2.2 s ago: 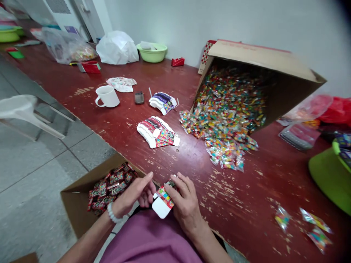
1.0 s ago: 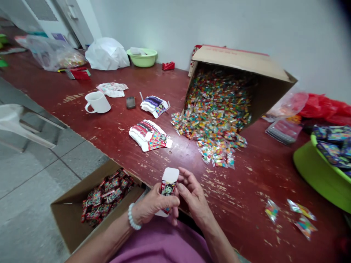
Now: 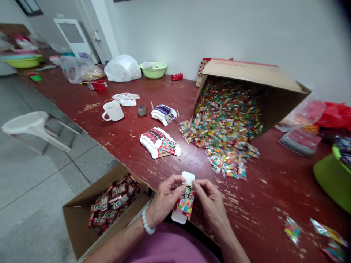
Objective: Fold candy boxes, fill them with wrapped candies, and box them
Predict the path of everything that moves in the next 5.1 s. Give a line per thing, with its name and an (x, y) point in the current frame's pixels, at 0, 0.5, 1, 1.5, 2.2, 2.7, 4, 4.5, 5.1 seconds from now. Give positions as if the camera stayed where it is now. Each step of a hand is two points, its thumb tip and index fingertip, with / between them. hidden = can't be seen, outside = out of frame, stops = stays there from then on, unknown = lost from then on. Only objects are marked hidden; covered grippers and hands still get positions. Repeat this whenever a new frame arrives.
small colorful candy box: (185, 199) (183, 200) (182, 199) (182, 200) (181, 189) (183, 189) (186, 197) (181, 200) (181, 202)
clear packet of colorful candies: hidden hidden hidden hidden (222, 172) (219, 183) hidden hidden hidden
left hand: (187, 188)/(187, 185) (186, 183)/(187, 179) (183, 177)/(196, 185) (184, 178)/(194, 182) (188, 186)/(183, 176) (183, 181)/(175, 176) (192, 208)/(196, 198) (183, 182)/(192, 191) (186, 184)/(188, 185)
right hand: (194, 185)/(192, 188) (194, 187)/(194, 189) (189, 187)/(187, 187) (191, 188)/(188, 193) (223, 178)/(226, 170) (225, 182)/(223, 177) (199, 194)/(196, 197) (204, 187)/(200, 186) (191, 193)/(190, 195)

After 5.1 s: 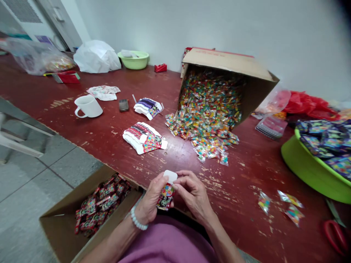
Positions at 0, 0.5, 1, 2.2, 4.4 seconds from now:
small colorful candy box: (153, 142) (153, 142) (153, 142) (153, 142) (169, 188)
left hand: (170, 176)/(173, 177) (168, 174)/(176, 176) (170, 174)/(179, 175) (143, 161)/(142, 155) (181, 193)/(180, 192)
right hand: (175, 185)/(174, 187) (174, 186)/(171, 189) (173, 182)/(171, 187) (170, 183)/(168, 176) (178, 181)/(175, 182)

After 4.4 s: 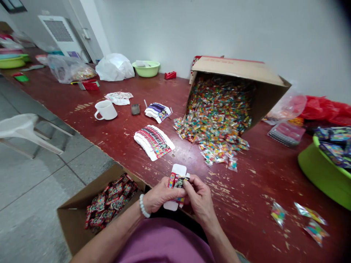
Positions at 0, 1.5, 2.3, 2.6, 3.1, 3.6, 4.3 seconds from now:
small colorful candy box: (177, 187) (177, 193) (179, 196) (181, 182) (173, 183) (182, 185) (181, 187)
clear packet of colorful candies: hidden hidden hidden hidden (231, 173) (198, 181) hidden
left hand: (188, 193)/(186, 193) (177, 174)/(190, 181) (181, 175)/(191, 180) (186, 177)/(187, 172) (175, 176)/(172, 168) (183, 192)/(182, 177) (186, 176)/(190, 179)
right hand: (185, 181)/(182, 182) (188, 183)/(185, 186) (186, 186)/(182, 189) (219, 163)/(220, 159) (228, 165)/(232, 164) (201, 175)/(205, 173) (198, 181)/(196, 172)

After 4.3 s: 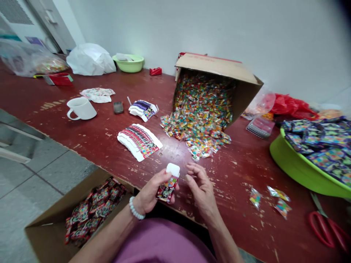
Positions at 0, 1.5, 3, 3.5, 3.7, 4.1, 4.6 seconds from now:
small colorful candy box: (167, 186) (164, 193) hidden hidden hidden hidden hidden
small colorful candy box: (150, 150) (150, 150) (150, 150) (150, 150) (150, 150) (150, 146) (161, 196)
left hand: (172, 175)/(177, 177) (168, 172)/(179, 182) (150, 149)/(145, 143) (150, 151)/(144, 145) (150, 151)/(143, 146) (149, 151)/(143, 150) (162, 210)/(174, 208)
right hand: (185, 178)/(182, 170) (171, 181)/(168, 183) (168, 177)/(166, 170) (168, 179)/(165, 173) (168, 179)/(165, 173) (168, 178)/(167, 171) (166, 181)/(162, 179)

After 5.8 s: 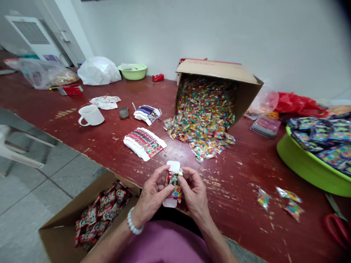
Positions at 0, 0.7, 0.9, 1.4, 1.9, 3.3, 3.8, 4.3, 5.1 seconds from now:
small colorful candy box: (173, 186) (170, 196) (168, 196) (172, 194) (171, 192) (173, 191) (173, 190) (167, 190) (167, 196)
left hand: (175, 187)/(170, 169) (174, 181)/(174, 176) (171, 174)/(182, 182) (172, 175)/(182, 187) (173, 172)/(180, 177) (173, 201)/(179, 186) (174, 199)/(181, 185) (165, 170)/(177, 179) (169, 172)/(180, 179)
right hand: (180, 178)/(181, 171) (179, 179)/(180, 181) (178, 180)/(177, 185) (177, 177)/(179, 182) (179, 178)/(176, 176) (186, 172)/(182, 170) (187, 176)/(183, 177) (180, 182)/(177, 179) (173, 184)/(171, 187)

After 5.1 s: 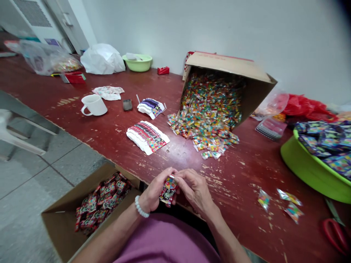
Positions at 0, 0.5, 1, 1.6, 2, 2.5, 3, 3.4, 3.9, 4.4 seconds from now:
small colorful candy box: (168, 190) (170, 188) (166, 193) (167, 190) (165, 192) (161, 189) hidden hidden hidden hidden
small colorful candy box: (158, 144) (158, 144) (158, 144) (158, 144) (158, 144) (158, 144) (158, 144) (158, 144) (158, 144) (170, 182)
left hand: (173, 167)/(183, 174) (170, 166)/(185, 173) (171, 172)/(179, 172) (170, 170)/(181, 175) (169, 173)/(179, 175) (160, 169)/(169, 172) (99, 167)/(97, 158) (144, 151)/(141, 143) (158, 150)/(151, 143) (169, 188)/(169, 182)
right hand: (176, 179)/(174, 181) (174, 175)/(175, 179) (169, 188)/(169, 182) (172, 180)/(172, 182) (172, 184)/(169, 182) (160, 197)/(162, 172) (161, 186)/(166, 167) (165, 184)/(163, 177) (166, 183)/(162, 178) (179, 169)/(180, 163)

